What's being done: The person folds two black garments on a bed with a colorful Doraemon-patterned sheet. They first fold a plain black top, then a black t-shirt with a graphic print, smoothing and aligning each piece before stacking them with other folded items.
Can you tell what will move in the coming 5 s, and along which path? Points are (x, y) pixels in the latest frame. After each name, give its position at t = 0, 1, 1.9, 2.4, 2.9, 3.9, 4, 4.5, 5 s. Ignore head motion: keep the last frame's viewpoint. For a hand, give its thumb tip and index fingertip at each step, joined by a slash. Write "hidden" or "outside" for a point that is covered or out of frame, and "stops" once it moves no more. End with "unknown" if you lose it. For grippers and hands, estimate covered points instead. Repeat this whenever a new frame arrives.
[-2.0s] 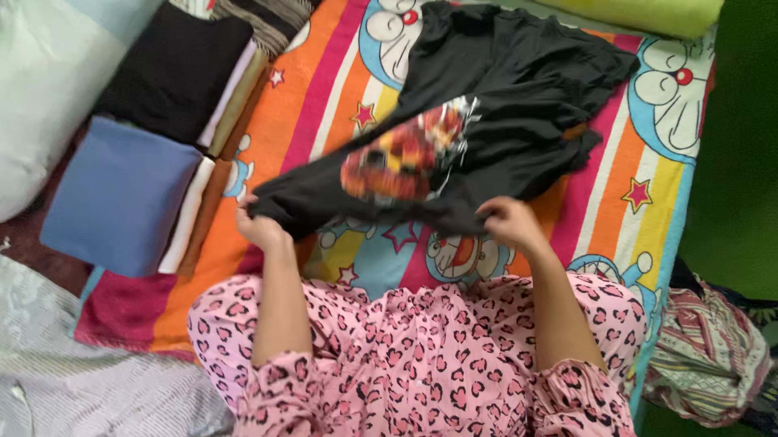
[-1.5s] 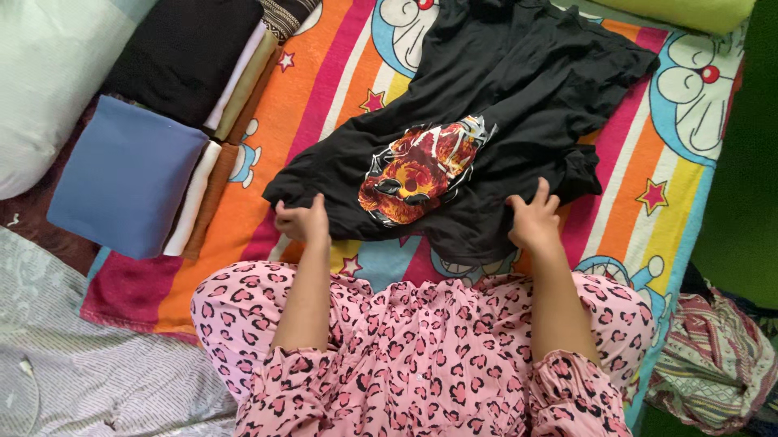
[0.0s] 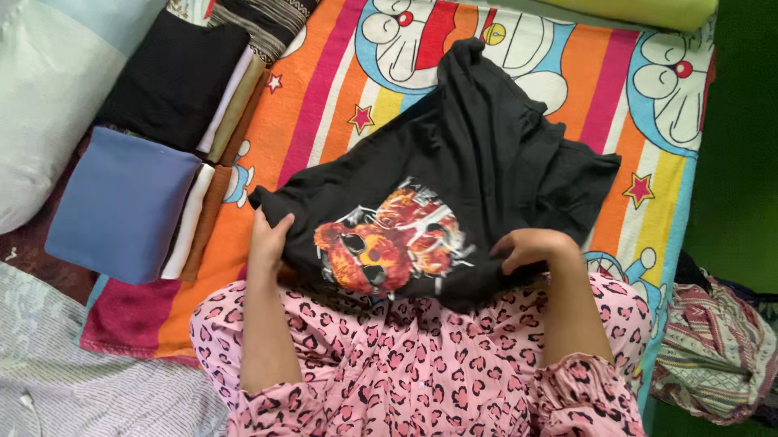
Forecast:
black t-shirt with orange bear print: (450, 194) (443, 205) (458, 194) outside (430, 179) (420, 215) (421, 215) (430, 215) (424, 211)
left hand: (293, 216)/(275, 199) (305, 255)/(304, 254) (203, 110)/(200, 81) (64, 4)/outside (270, 231)/(266, 224) (263, 270)/(256, 270) (262, 269)/(248, 274) (308, 153)/(294, 132) (312, 132)/(298, 126)
right hand: (510, 262)/(496, 246) (549, 128)/(547, 127) (724, 105)/(714, 105) outside (579, 209)/(581, 210) (561, 207)/(571, 172) (560, 206)/(569, 173) (553, 166)/(545, 148) (554, 179)/(557, 171)

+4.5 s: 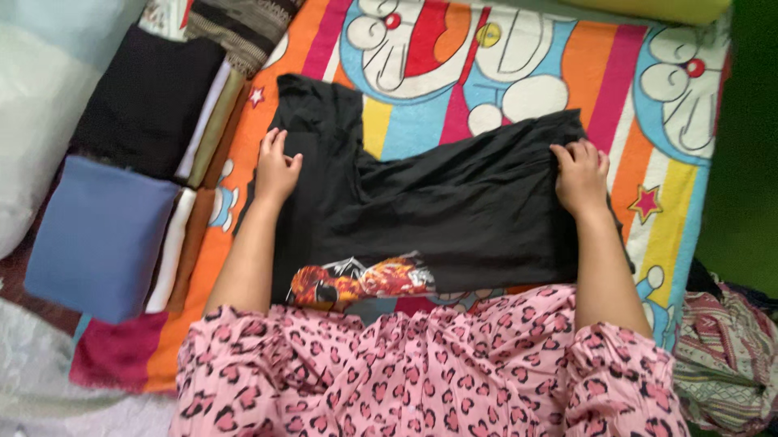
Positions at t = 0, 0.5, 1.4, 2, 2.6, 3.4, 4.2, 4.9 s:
black t-shirt with orange bear print: (428, 221) (422, 217) (423, 209) (442, 167) (440, 149) (437, 170) (440, 168) (433, 176)
left hand: (298, 157)/(282, 135) (301, 134)/(287, 127) (284, 136)/(263, 145) (225, 77)/(210, 87) (265, 195)/(267, 191) (287, 248)/(281, 249) (275, 217)/(264, 229) (307, 145)/(309, 138)
right hand: (561, 167)/(553, 147) (563, 180)/(566, 172) (546, 146)/(545, 129) (688, 121)/(687, 111) (646, 194)/(629, 178) (604, 195)/(637, 198) (618, 176)/(658, 158) (549, 117)/(561, 91)

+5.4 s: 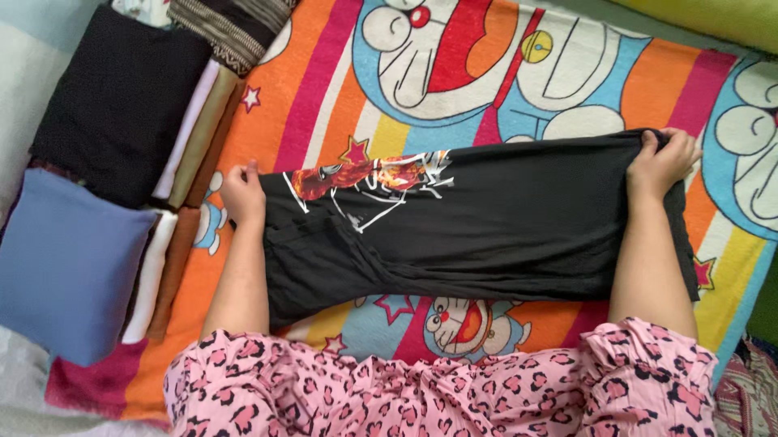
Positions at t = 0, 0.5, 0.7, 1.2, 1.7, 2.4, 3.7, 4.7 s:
left hand: (254, 159)/(252, 175) (445, 211)/(428, 182) (467, 234)/(451, 194) (462, 259)/(457, 228) (440, 309)/(427, 278) (394, 278)/(385, 266) (283, 261)/(247, 245) (305, 277)/(262, 247)
right hand: (646, 141)/(659, 139) (486, 207)/(494, 183) (592, 176)/(611, 144) (669, 252)/(686, 274) (694, 268)/(714, 264) (689, 235)/(691, 221) (345, 259)/(365, 223) (340, 306)/(333, 264)

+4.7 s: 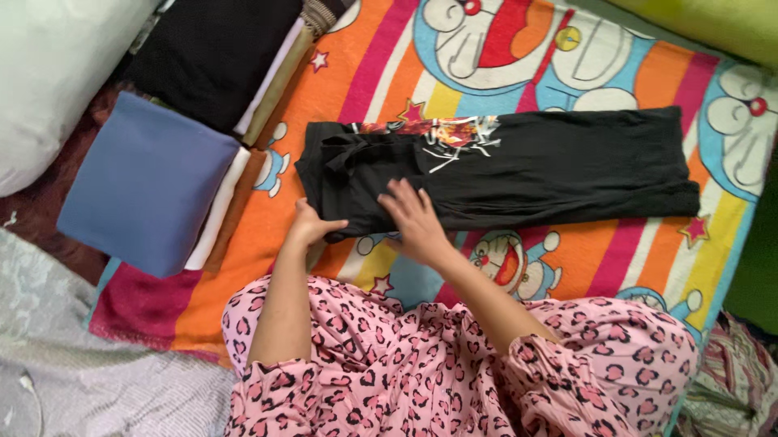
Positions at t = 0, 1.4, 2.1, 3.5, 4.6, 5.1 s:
black t-shirt with orange bear print: (496, 170) (462, 193) (544, 178) (541, 181) (560, 170) (471, 221)
left hand: (346, 223)/(305, 197) (302, 227)/(302, 184) (488, 203)/(474, 166) (481, 150)/(475, 128) (480, 200)/(460, 182) (387, 191)/(397, 190)
right hand: (389, 237)/(389, 193) (467, 216)/(475, 208) (520, 199)/(530, 175) (568, 189)/(601, 175) (506, 250)/(514, 201) (465, 288)/(453, 251)

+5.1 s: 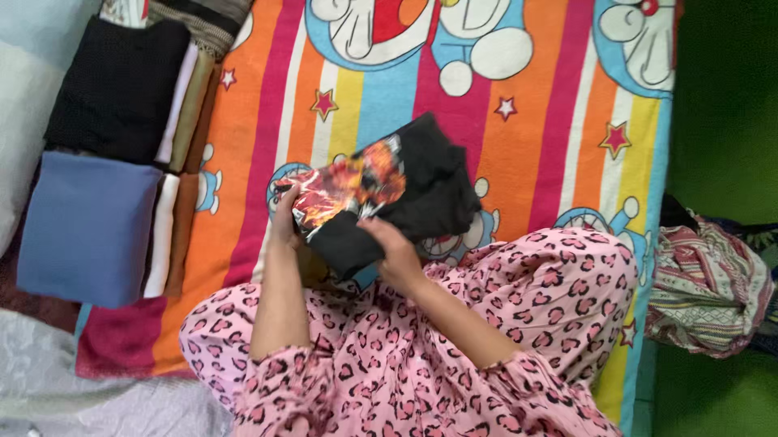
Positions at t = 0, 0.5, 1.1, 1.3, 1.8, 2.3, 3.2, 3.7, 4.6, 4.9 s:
black t-shirt with orange bear print: (383, 194) (417, 196) (410, 188) (395, 105) (354, 106) (373, 137) (368, 155) (376, 160) stops
left hand: (299, 185)/(313, 182) (409, 143)/(393, 134) (384, 157)/(375, 149) (332, 99)/(319, 81) (315, 144)/(294, 136) (343, 208)/(337, 205) (350, 224)/(351, 220) (355, 233)/(347, 225) (359, 217)/(349, 199) (359, 217)/(349, 198)
right hand: (388, 257)/(364, 226) (423, 242)/(418, 252) (446, 203)/(451, 200) (445, 109)/(451, 97) (387, 99)/(399, 81) (465, 180)/(449, 169) (427, 184)/(433, 169) (433, 182)/(436, 180) (448, 166)/(456, 155) (446, 160)/(450, 147)

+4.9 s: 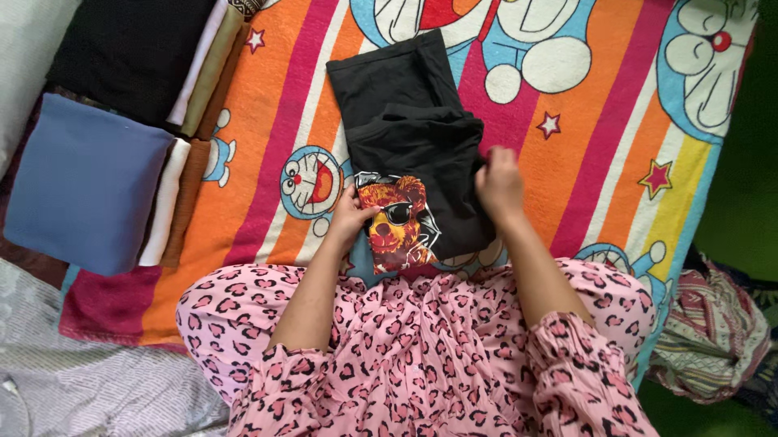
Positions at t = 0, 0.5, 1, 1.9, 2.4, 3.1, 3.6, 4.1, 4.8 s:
left hand: (379, 208)/(370, 186) (379, 209)/(370, 186) (381, 207)/(372, 187) (378, 178)/(362, 159) (387, 248)/(367, 230) (386, 252)/(366, 228) (392, 261)/(395, 256) (395, 267)/(381, 267) (392, 237)/(378, 201)
right hand: (483, 165)/(491, 152) (464, 164)/(464, 151) (476, 86)/(482, 58) (470, 143)/(475, 123) (479, 234)/(478, 220) (480, 235)/(477, 211) (491, 238)/(495, 235) (492, 240)/(505, 230) (476, 202)/(488, 168)

